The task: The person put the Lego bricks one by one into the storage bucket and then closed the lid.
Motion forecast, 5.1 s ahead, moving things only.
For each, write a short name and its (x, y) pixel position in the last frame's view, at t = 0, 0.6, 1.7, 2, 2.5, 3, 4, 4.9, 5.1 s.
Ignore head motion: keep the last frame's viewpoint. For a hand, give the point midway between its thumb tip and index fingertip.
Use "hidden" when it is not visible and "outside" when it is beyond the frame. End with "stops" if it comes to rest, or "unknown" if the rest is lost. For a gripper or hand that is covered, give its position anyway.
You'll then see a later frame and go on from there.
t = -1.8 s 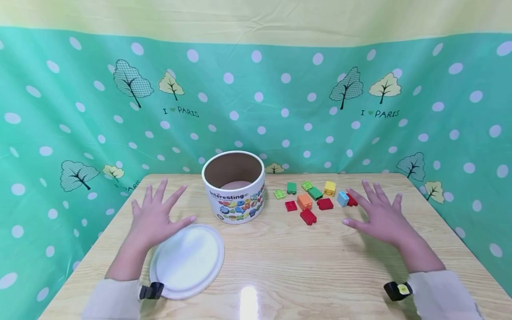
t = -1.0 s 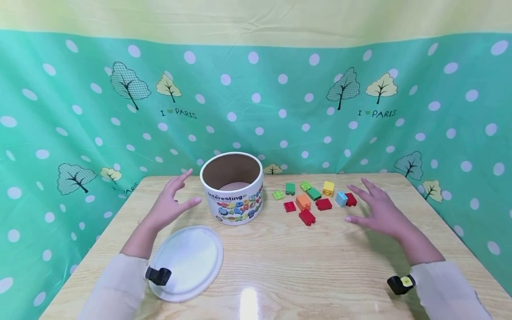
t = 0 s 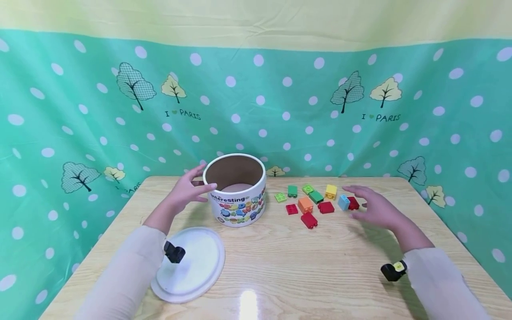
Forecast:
light blue Lego brick: (343, 202) (343, 202) (341, 202) (339, 200) (333, 187) (324, 179) (299, 170) (271, 163) (263, 165)
right hand: (347, 202) (346, 202) (340, 202) (340, 199) (333, 187) (323, 178) (299, 169) (270, 162) (260, 164)

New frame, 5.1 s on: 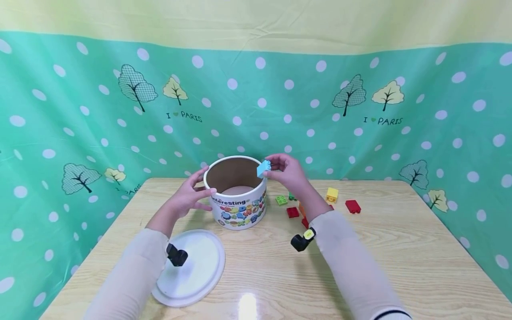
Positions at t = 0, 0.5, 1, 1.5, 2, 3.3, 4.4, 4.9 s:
light blue Lego brick: (264, 168) (252, 165) (228, 192) stops
right hand: (262, 166) (251, 162) (257, 163) (269, 168) (284, 179) (314, 202) (307, 223) (305, 224)

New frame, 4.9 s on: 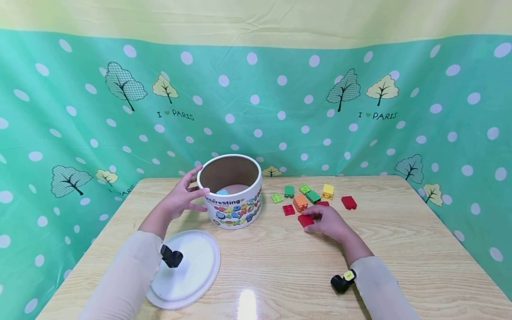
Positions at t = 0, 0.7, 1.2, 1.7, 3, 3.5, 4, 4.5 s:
red Lego brick: (306, 220) (300, 216) (295, 206) (284, 193) (252, 167) (245, 164) (239, 189) (239, 189)
right hand: (301, 222) (297, 218) (291, 209) (281, 193) (246, 168) (241, 164) (244, 163) (259, 167)

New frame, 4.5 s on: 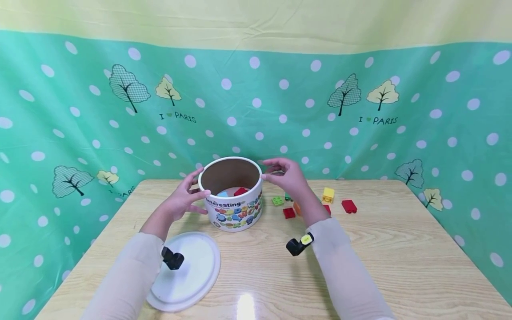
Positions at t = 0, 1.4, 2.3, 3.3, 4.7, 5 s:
red Lego brick: (327, 210) (327, 210) (327, 210) (323, 210) (314, 205) (309, 205)
right hand: (260, 169) (312, 194) (328, 207) (324, 210) (316, 206) (310, 206)

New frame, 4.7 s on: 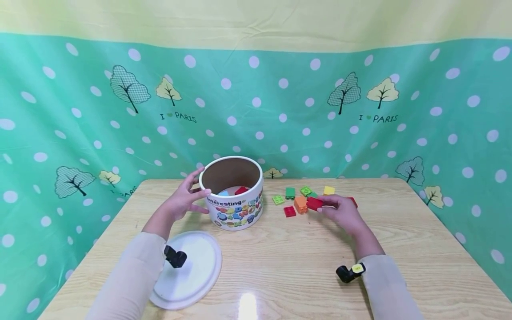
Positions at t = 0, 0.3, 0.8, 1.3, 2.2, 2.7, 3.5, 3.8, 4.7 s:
red Lego brick: (314, 204) (309, 203) (296, 194) (281, 179) (253, 165) (243, 165) (232, 190) stops
right hand: (316, 205) (311, 204) (297, 195) (280, 179) (253, 165) (242, 166) (238, 163) (243, 160) (268, 172)

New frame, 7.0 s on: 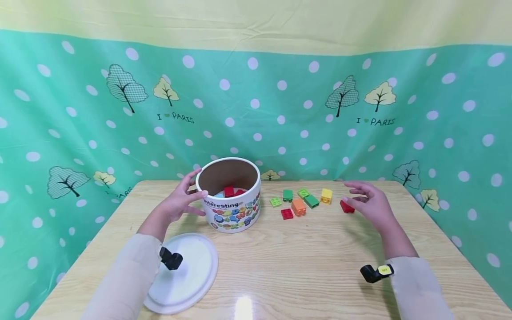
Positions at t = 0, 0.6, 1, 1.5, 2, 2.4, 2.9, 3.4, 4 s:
red Lego brick: (346, 206) (346, 206) (346, 206) (348, 206) (347, 206) (348, 206) (345, 206) (338, 202) (327, 203)
right hand: (345, 191) (353, 200) (355, 203) (348, 205) (347, 206) (347, 207) (346, 206) (340, 203) (329, 204)

